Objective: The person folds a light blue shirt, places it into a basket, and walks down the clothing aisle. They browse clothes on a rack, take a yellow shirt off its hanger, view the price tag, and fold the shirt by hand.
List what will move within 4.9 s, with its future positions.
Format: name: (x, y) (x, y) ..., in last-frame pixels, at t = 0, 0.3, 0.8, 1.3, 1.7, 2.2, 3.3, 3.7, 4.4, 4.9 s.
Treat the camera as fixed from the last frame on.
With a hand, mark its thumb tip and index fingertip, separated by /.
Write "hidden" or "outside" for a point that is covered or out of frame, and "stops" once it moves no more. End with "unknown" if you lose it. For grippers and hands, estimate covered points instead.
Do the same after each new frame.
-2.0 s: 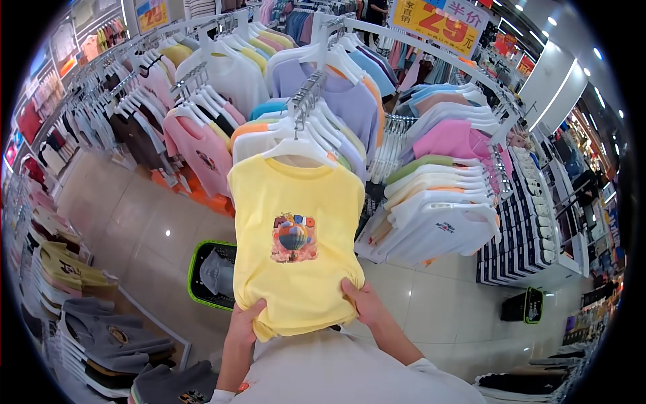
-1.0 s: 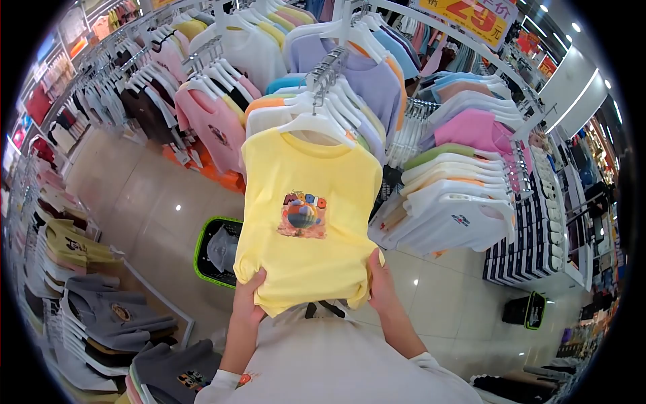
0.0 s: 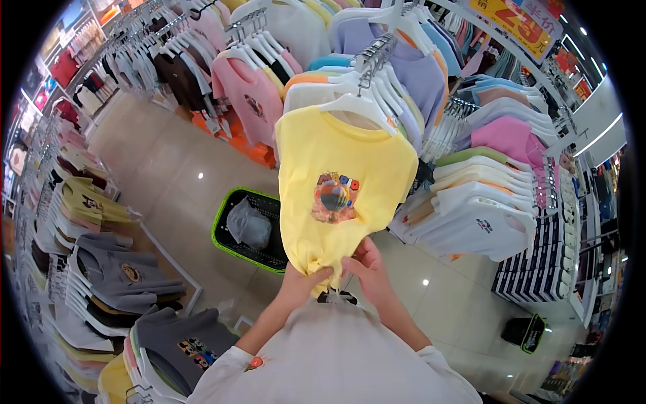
left hand: (329, 272)/(325, 249) (321, 260)/(318, 243) (318, 257)/(316, 242) (319, 260)/(318, 246) (321, 261)/(320, 248) (325, 260)/(324, 246) (327, 263)/(323, 247) (321, 263)/(318, 246) (301, 255)/(307, 244) (291, 259)/(298, 248)
right hand: (345, 259)/(345, 238) (335, 273)/(336, 249) (331, 286)/(335, 246) (334, 289)/(337, 249) (335, 285)/(339, 250) (337, 276)/(342, 252) (342, 261)/(340, 253) (341, 262)/(339, 247) (327, 301)/(327, 269) (325, 296)/(320, 289)

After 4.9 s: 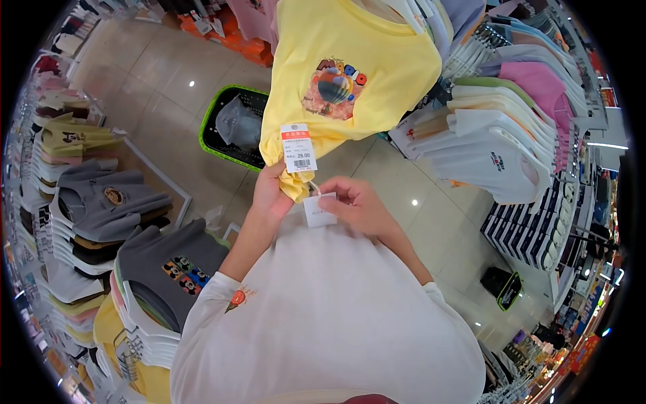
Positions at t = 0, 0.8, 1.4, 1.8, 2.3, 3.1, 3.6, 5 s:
yellow T-shirt with balloon print: (339, 83) (339, 82) (338, 84) (337, 89) (341, 97) (360, 124) (358, 92) (345, 77)
left hand: (284, 157)/(293, 144) (281, 160)/(292, 147) (279, 165)/(291, 151) (285, 175)/(296, 158) (290, 189)/(301, 169) (323, 212)/(333, 199) (329, 171)/(334, 155) (274, 123)/(273, 119)
right hand: (323, 205)/(318, 195) (337, 216)/(326, 161) (338, 224)/(330, 166) (336, 220)/(332, 177) (337, 223)/(336, 198) (340, 248)/(340, 231) (342, 195)/(342, 185) (404, 137)/(406, 140)

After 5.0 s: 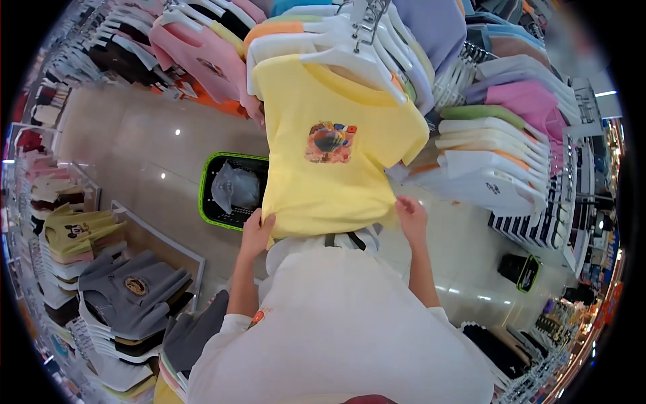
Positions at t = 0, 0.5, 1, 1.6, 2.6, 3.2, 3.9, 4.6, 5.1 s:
yellow T-shirt with balloon print: (331, 151) (322, 112) (318, 130) (332, 138) (313, 147) (318, 229) (367, 271) (344, 254) (299, 232)
left hand: (273, 217)/(271, 210) (301, 211)/(296, 206) (356, 168)/(353, 144) (416, 155)/(414, 136) (431, 207)/(437, 165) outside unknown
right hand: (400, 200)/(402, 199) (389, 124)/(400, 117) (389, 177)/(395, 167) (377, 189)/(372, 187) (315, 192)/(318, 191) (332, 212)/(335, 209) (397, 262)/(391, 252) (384, 233)/(379, 225) (347, 216)/(344, 209)

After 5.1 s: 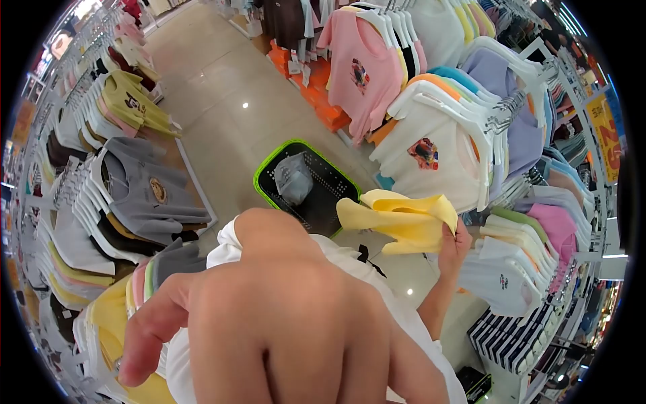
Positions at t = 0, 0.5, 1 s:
yellow T-shirt with balloon print: (404, 220) (419, 210) (423, 218)
left hand: (207, 380)/(268, 348) (298, 159)/(319, 196) (369, 163)/(384, 159)

